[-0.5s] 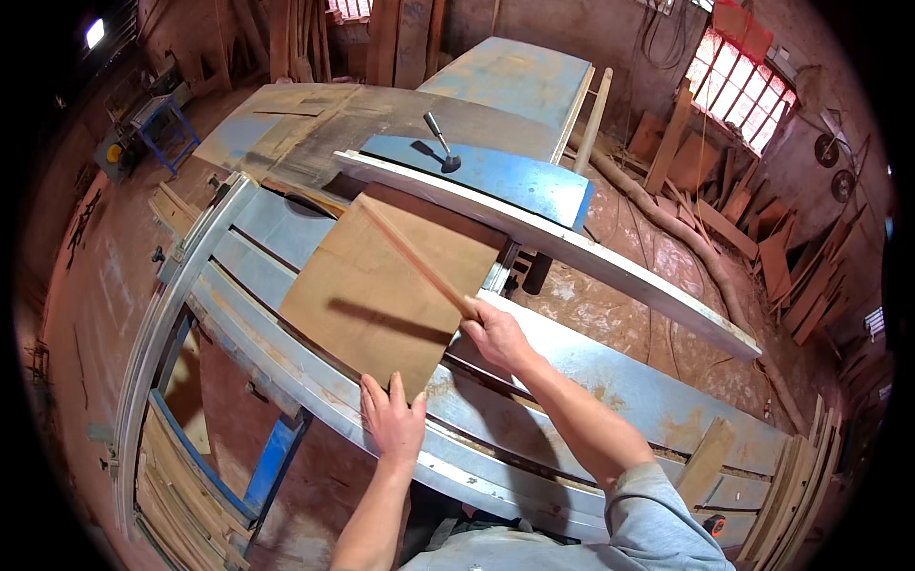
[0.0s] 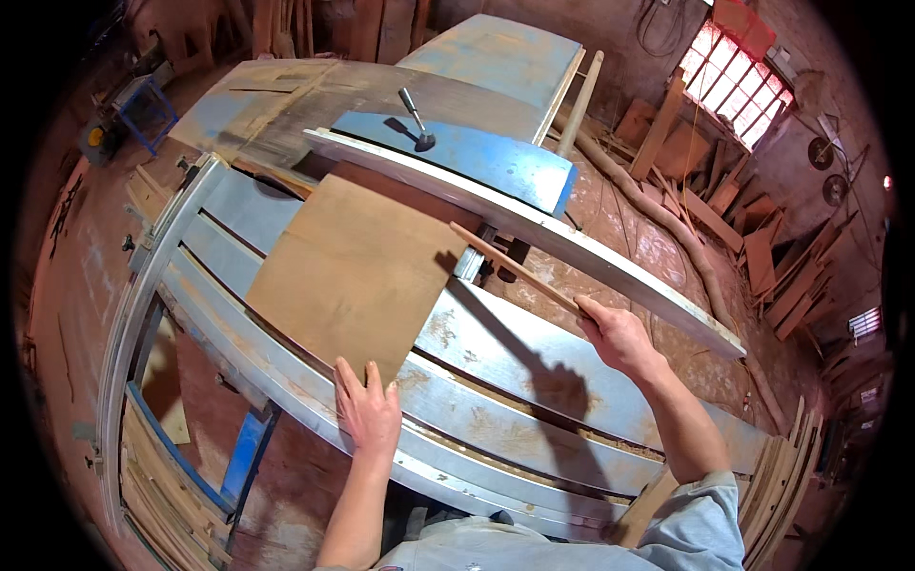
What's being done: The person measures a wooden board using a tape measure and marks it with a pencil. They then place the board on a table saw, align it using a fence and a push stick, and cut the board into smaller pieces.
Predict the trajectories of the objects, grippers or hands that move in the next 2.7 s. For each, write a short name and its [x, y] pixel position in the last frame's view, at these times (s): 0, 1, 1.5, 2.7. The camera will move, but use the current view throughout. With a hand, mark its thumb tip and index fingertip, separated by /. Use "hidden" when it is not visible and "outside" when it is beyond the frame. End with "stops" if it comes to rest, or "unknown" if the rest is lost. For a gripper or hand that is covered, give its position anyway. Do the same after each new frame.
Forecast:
brown wooden board: [357, 271] [348, 272] [344, 266] [330, 258]
wooden push stick: [520, 271] [518, 275] [509, 270] [489, 259]
left hand: [391, 388]/[367, 365] [386, 382]/[364, 359] [376, 375]/[355, 354] [357, 361]/[339, 339]
right hand: [576, 319]/[575, 304] [581, 313]/[579, 303] [571, 306]/[569, 298] [548, 291]/[553, 290]

